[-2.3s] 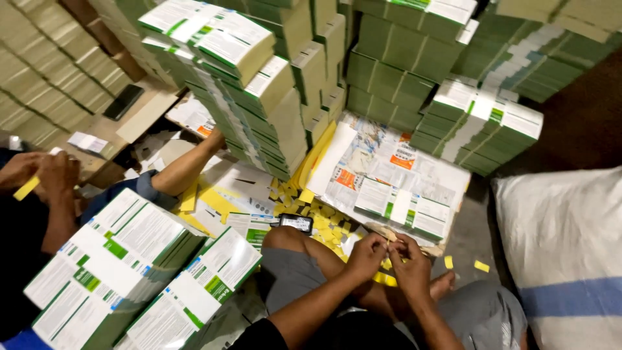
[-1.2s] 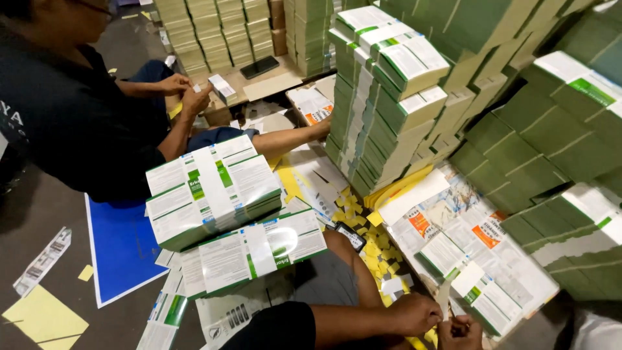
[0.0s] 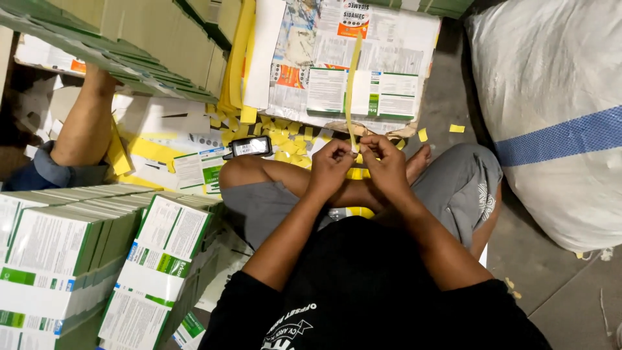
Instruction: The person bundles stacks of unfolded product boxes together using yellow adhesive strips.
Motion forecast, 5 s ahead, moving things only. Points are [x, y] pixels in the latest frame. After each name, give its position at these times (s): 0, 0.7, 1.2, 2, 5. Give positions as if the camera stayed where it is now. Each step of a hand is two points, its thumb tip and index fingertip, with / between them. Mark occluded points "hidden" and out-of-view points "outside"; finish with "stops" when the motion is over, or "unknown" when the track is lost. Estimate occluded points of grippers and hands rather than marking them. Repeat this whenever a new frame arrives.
yellow and white adhesive strip: [351, 89] [336, 94] [366, 93] [361, 86] [361, 86]
left hand: [351, 154]/[350, 153] [352, 143]/[354, 152] [356, 140]/[354, 147] [341, 136]/[342, 152] [331, 168]/[326, 169]
right hand: [363, 149]/[364, 141] [359, 153]/[360, 149] [402, 139]/[401, 144] [407, 137]/[405, 142] unknown

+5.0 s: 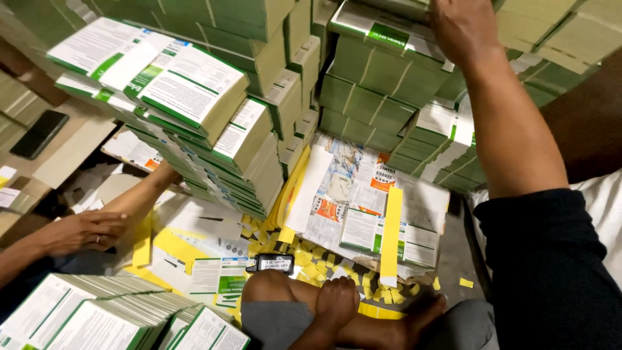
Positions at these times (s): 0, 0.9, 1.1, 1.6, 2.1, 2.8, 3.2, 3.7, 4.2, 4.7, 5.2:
stack of green and white flat boxes: hidden [386, 314] [389, 314] [405, 295] [401, 236] [401, 239] [400, 237] [408, 229] [392, 226] stops
left hand: [354, 292]/[349, 292] [343, 308]/[350, 297] [343, 315]/[349, 294] [359, 286]/[353, 266] [360, 237]/[354, 213] [353, 239]/[350, 217] [349, 237]/[350, 221] [353, 228]/[352, 215] [348, 217]/[342, 220] stops

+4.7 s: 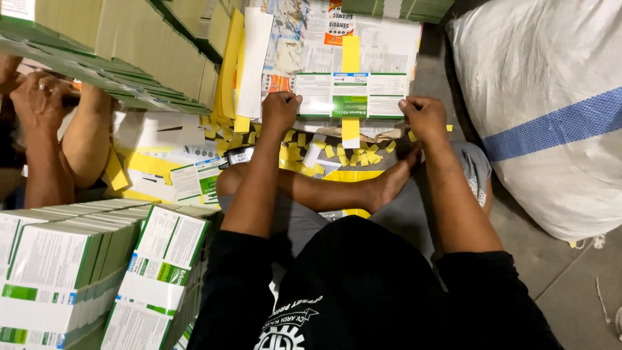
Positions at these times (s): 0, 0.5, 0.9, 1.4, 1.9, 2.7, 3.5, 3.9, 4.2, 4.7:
yellow and white adhesive strip: [351, 128] [351, 128] [351, 128] [351, 128] [351, 128] [355, 53] [351, 86] [353, 89] [352, 90] [354, 95]
left hand: [300, 98]/[296, 100] [301, 97]/[298, 99] [302, 97]/[299, 99] [311, 99]/[314, 84] [343, 119]/[339, 103] [342, 118]/[339, 101] [345, 117]/[339, 105] [344, 117]/[339, 102] [343, 119]/[342, 98] [331, 114]/[342, 103]
right hand: [401, 103]/[403, 102] [401, 102]/[406, 99] [402, 102]/[406, 99] [401, 101]/[407, 98] [405, 87]/[418, 73] [355, 60]/[363, 38] [356, 102]/[352, 93] [358, 108]/[353, 98] [355, 137]/[355, 109] [356, 106]/[361, 103]

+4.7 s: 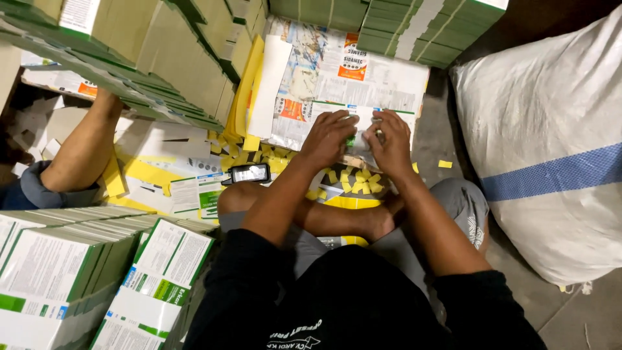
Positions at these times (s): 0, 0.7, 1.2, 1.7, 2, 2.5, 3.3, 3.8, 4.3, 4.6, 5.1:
yellow and white adhesive strip: [269, 87] [269, 87] [269, 87] [269, 87] [266, 89] [274, 85] [373, 134] [353, 124] [345, 117] [342, 113] [343, 126]
left hand: [340, 143]/[352, 134] [339, 138]/[353, 119] [338, 136]/[348, 115] [267, 143]/[255, 127] [271, 147]/[263, 142] [274, 138]/[275, 138] [351, 180]/[353, 182] [348, 179]/[345, 178] [349, 179]/[350, 177] [348, 184]/[348, 181] [353, 190]/[354, 187]
right hand: [365, 137]/[371, 135] [363, 129]/[369, 128] [356, 127]/[375, 97] [381, 110]/[394, 91] [388, 135]/[395, 127] [296, 225]/[282, 158] [367, 160]/[362, 164] [364, 167]/[373, 154] [356, 172]/[365, 158] [357, 168]/[366, 157] unknown

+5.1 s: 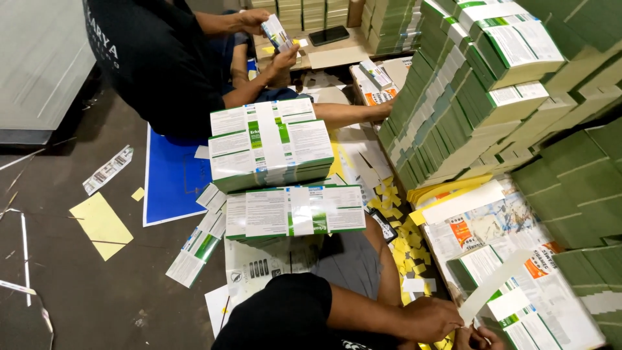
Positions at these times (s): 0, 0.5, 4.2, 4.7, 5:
yellow and white adhesive strip: [493, 283] [479, 268] hidden [505, 313] [512, 299]
left hand: [457, 327]/[457, 327] [455, 320]/[453, 319] [447, 322]/[439, 321] [425, 287]/[422, 290] [427, 285]/[423, 288]

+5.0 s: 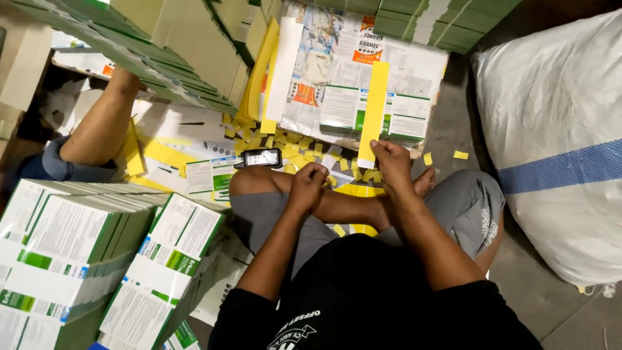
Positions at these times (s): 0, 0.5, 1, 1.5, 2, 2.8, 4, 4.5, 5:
stack of green and white flat boxes: hidden hidden outside outside hidden hidden [383, 114] [381, 111] [385, 108]
left hand: [324, 170]/[326, 173] [309, 174]/[304, 174] [313, 173]/[308, 174] [315, 172]/[311, 173] [314, 168]/[309, 167] [308, 148]/[325, 143] [333, 117]/[318, 92] [324, 121]/[317, 97] [322, 116]/[322, 104]
right hand: [374, 144]/[369, 146] [419, 114]/[415, 117] outside outside [287, 86]/[280, 85] [328, 187]/[317, 178] [424, 127]/[432, 109] [428, 126]/[429, 112] [437, 125]/[439, 116]

